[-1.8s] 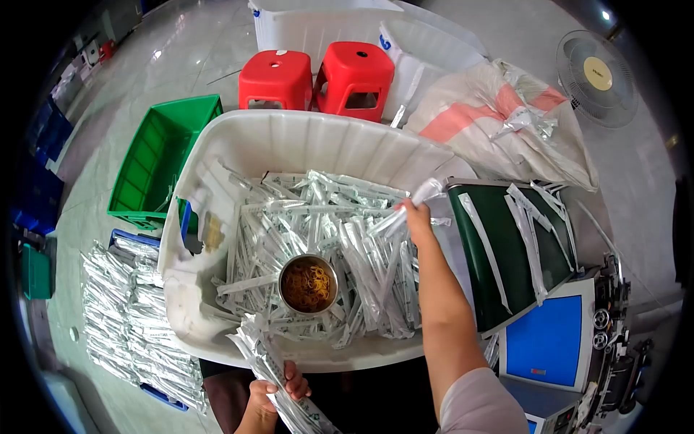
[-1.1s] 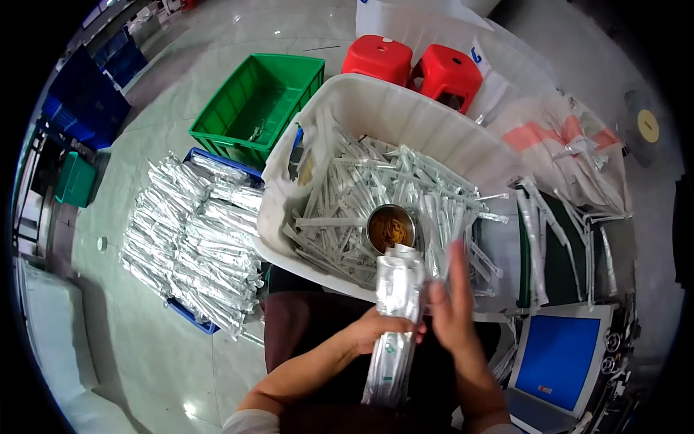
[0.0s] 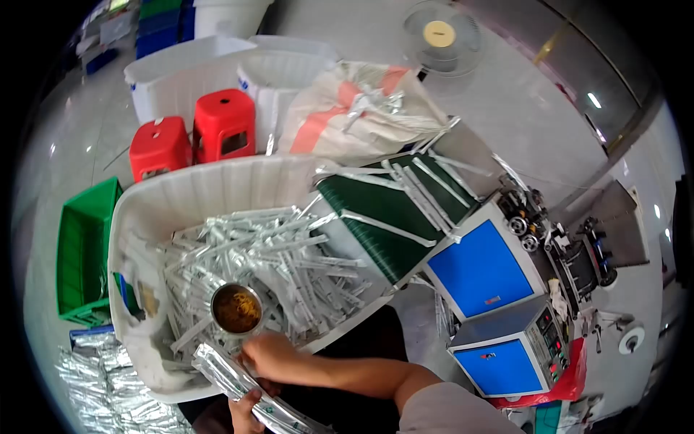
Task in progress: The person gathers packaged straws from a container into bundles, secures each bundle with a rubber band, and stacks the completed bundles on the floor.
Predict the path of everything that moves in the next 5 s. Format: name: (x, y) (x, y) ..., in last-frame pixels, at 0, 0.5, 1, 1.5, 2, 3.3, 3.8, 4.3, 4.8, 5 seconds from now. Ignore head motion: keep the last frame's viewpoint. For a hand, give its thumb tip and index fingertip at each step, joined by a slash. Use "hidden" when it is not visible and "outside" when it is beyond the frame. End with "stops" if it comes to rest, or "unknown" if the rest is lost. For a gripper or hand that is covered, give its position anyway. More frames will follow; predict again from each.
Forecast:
bundle of silver-wrapped straws: (254, 399) (345, 433) outside outside outside (296, 433) outside outside (358, 431) (355, 433)
yellow rubber band: hidden hidden hidden hidden hidden hidden hidden hidden (381, 428) (370, 418)
left hand: (258, 394)/(249, 369) outside/(334, 392) outside/(354, 405) outside outside outside/(344, 431) outside outside outside outside
right hand: (252, 355)/(253, 353) (310, 320)/(306, 312) (360, 390)/(349, 353) outside outside (304, 385)/(300, 389) (325, 385)/(322, 383) (354, 396)/(355, 400) (405, 417)/(400, 414) (396, 407)/(395, 398)

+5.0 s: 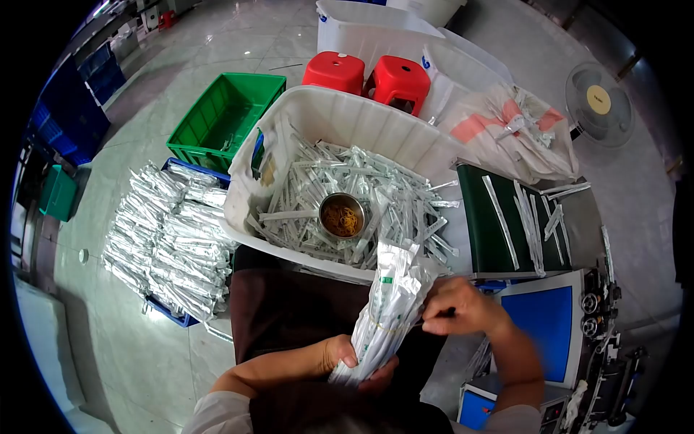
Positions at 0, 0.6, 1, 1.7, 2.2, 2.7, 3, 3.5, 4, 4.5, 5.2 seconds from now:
bundle of silver-wrapped straws: (384, 318) (371, 312) (334, 321) (229, 311) (153, 310) (179, 308) stops
bundle of silver-wrapped straws: hidden hidden hidden hidden hidden hidden hidden hidden (397, 229) (400, 226) (447, 220)
yellow rubber band: (399, 324) (366, 322) hidden hidden (141, 308) hidden hidden hidden hidden hidden hidden
left hand: (347, 367)/(372, 380) (349, 358)/(385, 364) (348, 335)/(355, 320) (199, 343)/(210, 294) (167, 307)/(151, 316) (197, 317)/(179, 309) (176, 297)/(157, 290) (289, 243)/(290, 233) (295, 238)/(294, 236) (292, 242)/(293, 237) (364, 269)/(355, 244)
right hand: (427, 327)/(431, 320) (406, 284)/(422, 219) (312, 279)/(303, 255) (264, 387)/(259, 355) (231, 341)/(227, 312) (246, 336)/(241, 321) (316, 283)/(319, 264) (421, 223)/(443, 235) (378, 227)/(411, 227) (396, 238)/(413, 230) (454, 244)/(461, 224)

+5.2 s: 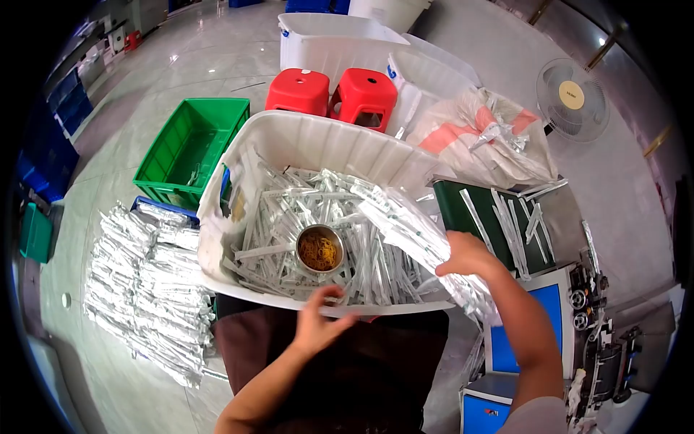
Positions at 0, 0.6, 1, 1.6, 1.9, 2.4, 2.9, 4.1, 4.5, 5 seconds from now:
bundle of silver-wrapped straws: (430, 250) (376, 318) (379, 337) (375, 338) (385, 339) (355, 334) (364, 350) (341, 353) (323, 358) (331, 357)
single silver-wrapped straw: hidden hidden (392, 240) (389, 241) (423, 224) (364, 276) hidden hidden hidden hidden
left hand: (351, 312)/(339, 287) (390, 324)/(384, 306) (393, 330)/(392, 306) (374, 344)/(391, 318) (381, 349)/(405, 321) (363, 335)/(370, 315) (359, 356)/(396, 335) (371, 353)/(338, 301) (331, 360)/(348, 323) (360, 352)/(376, 331)
right hand: (440, 275)/(445, 251) (364, 356)/(385, 323) (372, 381)/(351, 364) (405, 319)/(384, 310) (435, 193)/(423, 195) (382, 306)/(384, 288) (365, 282)/(359, 285) (330, 399)/(323, 376) (318, 405)/(309, 383) (350, 313)/(357, 277)

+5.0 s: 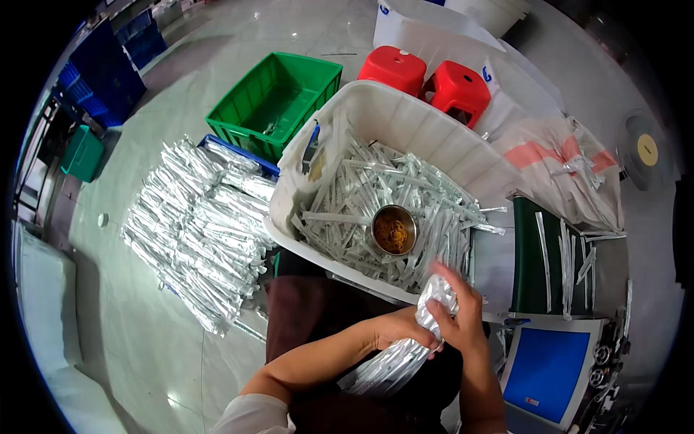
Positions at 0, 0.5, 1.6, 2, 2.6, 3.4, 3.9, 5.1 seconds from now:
bundle of silver-wrapped straws: (407, 345) (337, 267) (304, 357) (352, 347) (302, 348) (194, 141) (211, 122) hidden
left hand: (424, 345)/(440, 328) (356, 300)/(366, 287) (331, 341)/(362, 321) (397, 336)/(412, 327) (351, 378)/(356, 352) (179, 232)/(164, 230) (239, 237)/(226, 224) (323, 225)/(322, 213)
right hand: (433, 304)/(449, 270) (386, 232)/(388, 229) (427, 310)/(431, 315) (349, 367)/(345, 307) (327, 334)/(325, 298) (219, 156)/(216, 133) (238, 167)/(233, 142) (443, 243)/(461, 245)

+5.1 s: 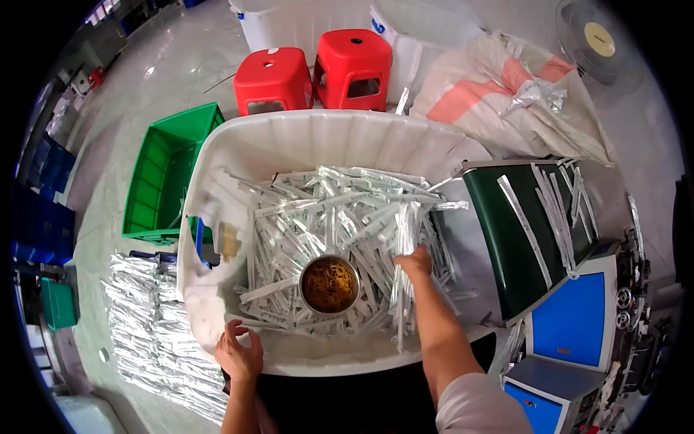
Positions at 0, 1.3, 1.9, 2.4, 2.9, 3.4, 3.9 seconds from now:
bundle of silver-wrapped straws: (407, 266) (542, 267) (379, 424) (369, 418) (352, 429) (283, 411) (303, 417)
left hand: (248, 333)/(238, 323) (442, 326)/(401, 267) outside/(399, 405) outside/(413, 409) (354, 426)/(398, 393) (294, 413)/(293, 391) (319, 429)/(306, 389)
right hand: (397, 260)/(420, 248) (517, 287)/(544, 242) (368, 421)/(380, 354) (354, 378)/(329, 346) (338, 378)/(335, 382) (316, 280)/(316, 275) (345, 340)/(340, 331)

